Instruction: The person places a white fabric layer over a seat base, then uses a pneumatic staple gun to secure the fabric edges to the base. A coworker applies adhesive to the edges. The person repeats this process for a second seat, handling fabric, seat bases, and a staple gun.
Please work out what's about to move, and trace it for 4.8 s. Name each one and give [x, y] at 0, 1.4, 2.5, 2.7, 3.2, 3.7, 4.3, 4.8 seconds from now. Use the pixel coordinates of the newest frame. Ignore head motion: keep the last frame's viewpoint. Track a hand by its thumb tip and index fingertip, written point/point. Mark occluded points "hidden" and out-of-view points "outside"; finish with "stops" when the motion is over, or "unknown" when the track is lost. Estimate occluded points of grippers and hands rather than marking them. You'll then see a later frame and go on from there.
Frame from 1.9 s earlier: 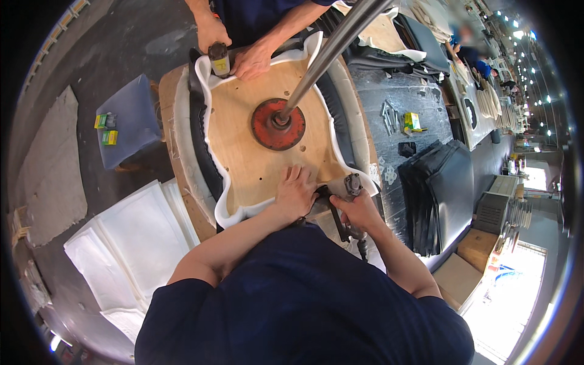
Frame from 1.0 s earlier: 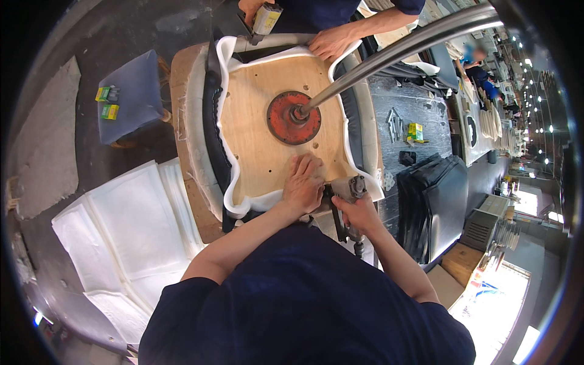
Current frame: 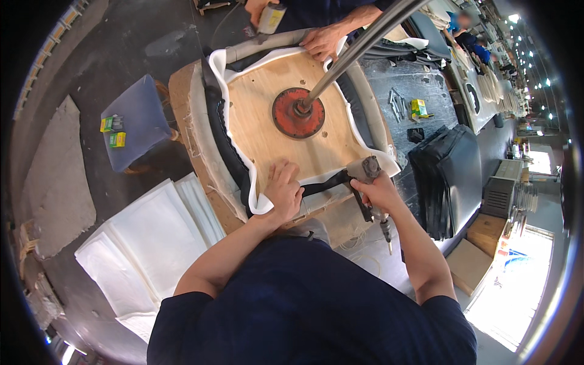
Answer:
pneumatic staple gun: [367, 177] [356, 202] [367, 177] [366, 176] [363, 179] [360, 178] [355, 179] [350, 184]
left hand: [301, 192]/[296, 190] [298, 175]/[296, 167] [340, 177]/[334, 171] [337, 177]/[330, 173] [336, 180]/[329, 171] [333, 180]/[327, 171] [328, 180]/[322, 173] [322, 181]/[317, 171]
right hand: [351, 183]/[355, 182] [342, 202]/[344, 200] [349, 182]/[355, 181] [349, 182]/[354, 181] [346, 184]/[351, 183] [342, 184]/[349, 187] [339, 187]/[345, 190] [334, 190]/[341, 193]

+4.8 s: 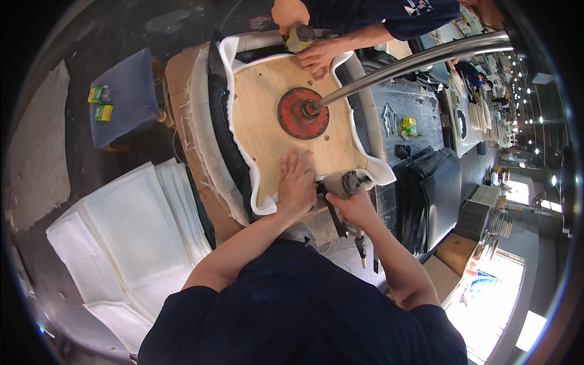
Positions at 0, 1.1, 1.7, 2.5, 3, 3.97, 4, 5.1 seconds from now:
pneumatic staple gun: [343, 192] [335, 195] [332, 195] [356, 232] [376, 226] [372, 213] [375, 208] [376, 176]
left hand: [315, 185]/[311, 175] [303, 179]/[305, 152] [300, 188]/[303, 155] [307, 217]/[319, 192] [304, 208]/[314, 188] [301, 208]/[303, 204] [301, 204]/[301, 203] [303, 207]/[306, 210]
right hand: [327, 196]/[333, 200] [318, 198]/[321, 200] [313, 198]/[319, 202] [346, 229]/[350, 227] [363, 222]/[365, 224] [364, 210]/[366, 211] [367, 205]/[370, 206] [377, 156]/[378, 157]

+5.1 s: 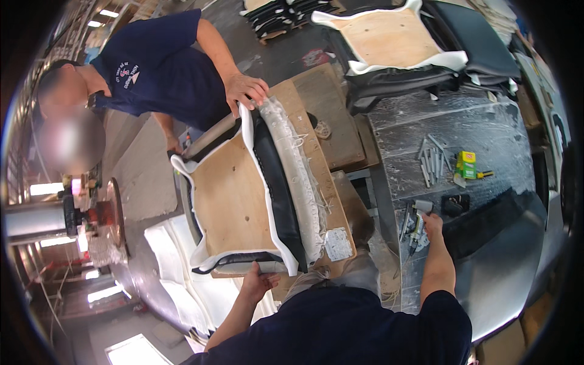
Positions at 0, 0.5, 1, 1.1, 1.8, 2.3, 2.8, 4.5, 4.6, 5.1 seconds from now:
pneumatic staple gun: [415, 226] [418, 203] [418, 203] [418, 203] [418, 203] [418, 203] [418, 203] [418, 203] [418, 203] hidden
black leather cover sheet: [497, 269] [497, 269] [497, 269] [497, 269] [506, 272] [509, 260] [504, 247] hidden [480, 262] [421, 244]
left hand: [258, 273]/[276, 273] [262, 258]/[278, 268] [306, 270]/[303, 252] [311, 268]/[308, 247] [306, 265]/[307, 245] [308, 270]/[306, 250] [312, 268]/[299, 252] [292, 275]/[282, 263] [290, 275]/[279, 263] [292, 278]/[276, 265]
right hand: [417, 199]/[423, 197] [406, 253]/[413, 249] [458, 288]/[460, 284] [464, 285]/[467, 282] [472, 278]/[471, 278] [479, 293]/[477, 292] [481, 282]/[477, 281] unknown

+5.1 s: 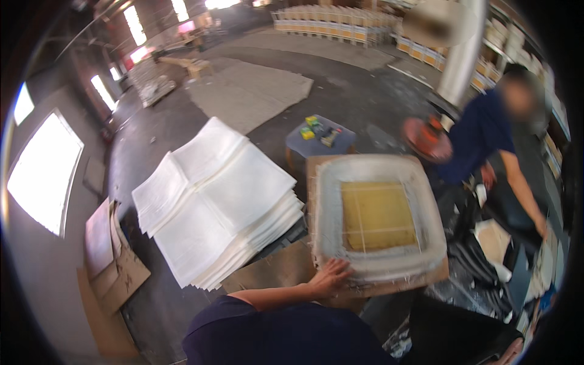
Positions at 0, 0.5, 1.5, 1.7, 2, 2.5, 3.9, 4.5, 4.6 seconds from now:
black leather cover sheet: [461, 330] [387, 271] [382, 221] [377, 209] [368, 210] [374, 210] [360, 216] [339, 195] [339, 195]
left hand: [346, 287]/[357, 268] [341, 282]/[354, 260] [335, 214]/[339, 205] [330, 188]/[333, 183] [317, 195]/[319, 193] [306, 185]/[307, 185] [306, 227]/[301, 228] [265, 221]/[266, 227] [244, 222]/[242, 225]
right hand: [519, 333]/[518, 331] [455, 233]/[450, 239] [423, 178]/[420, 183] [419, 154]/[419, 153] [419, 176]/[423, 173] [429, 256]/[435, 261] [405, 253]/[412, 248] [323, 255]/[327, 250] [324, 256]/[330, 252]

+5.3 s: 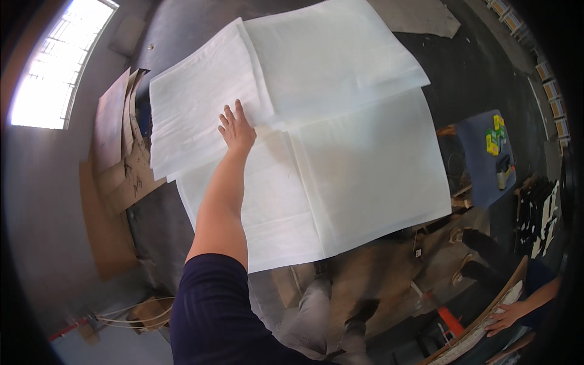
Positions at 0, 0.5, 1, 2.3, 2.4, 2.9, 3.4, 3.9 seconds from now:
wooden seat base with white foam layer: [208, 99] [194, 122] [211, 147] [162, 128] [159, 129] [233, 322] [384, 335] [464, 340]
left hand: [232, 139]/[216, 113] [199, 160]/[194, 152] [252, 207]/[250, 178] [116, 160]/[129, 149] [98, 191]/[111, 177] outside/[165, 344] [124, 360]/[171, 323] [270, 302]/[287, 297]
right hand: outside outside outside outside outside outside [445, 327]/[451, 311] [509, 321]/[523, 294]

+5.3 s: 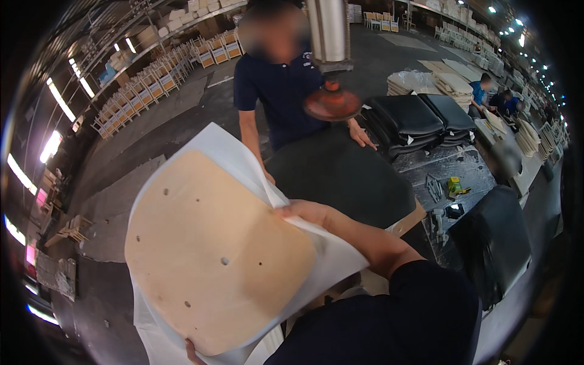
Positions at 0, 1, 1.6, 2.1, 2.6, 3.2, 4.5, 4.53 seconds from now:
wooden seat base with white foam layer: [219, 251] [337, 170] [335, 168] [335, 181] [336, 187] [332, 183] [331, 197] [339, 189]
left hand: [186, 330]/[193, 308] [263, 216]/[269, 213] [262, 206]/[274, 207] [287, 231]/[288, 230] [294, 237]/[291, 236] [305, 237]/[288, 227] [273, 239]/[273, 235] [279, 234]/[280, 230]
right hand: [275, 200]/[260, 210] [384, 155]/[375, 145] [395, 155]/[388, 156] [394, 176]/[389, 170] [394, 183]/[390, 174] [395, 185]/[392, 177] [397, 185]/[404, 178] [403, 174]/[410, 168]

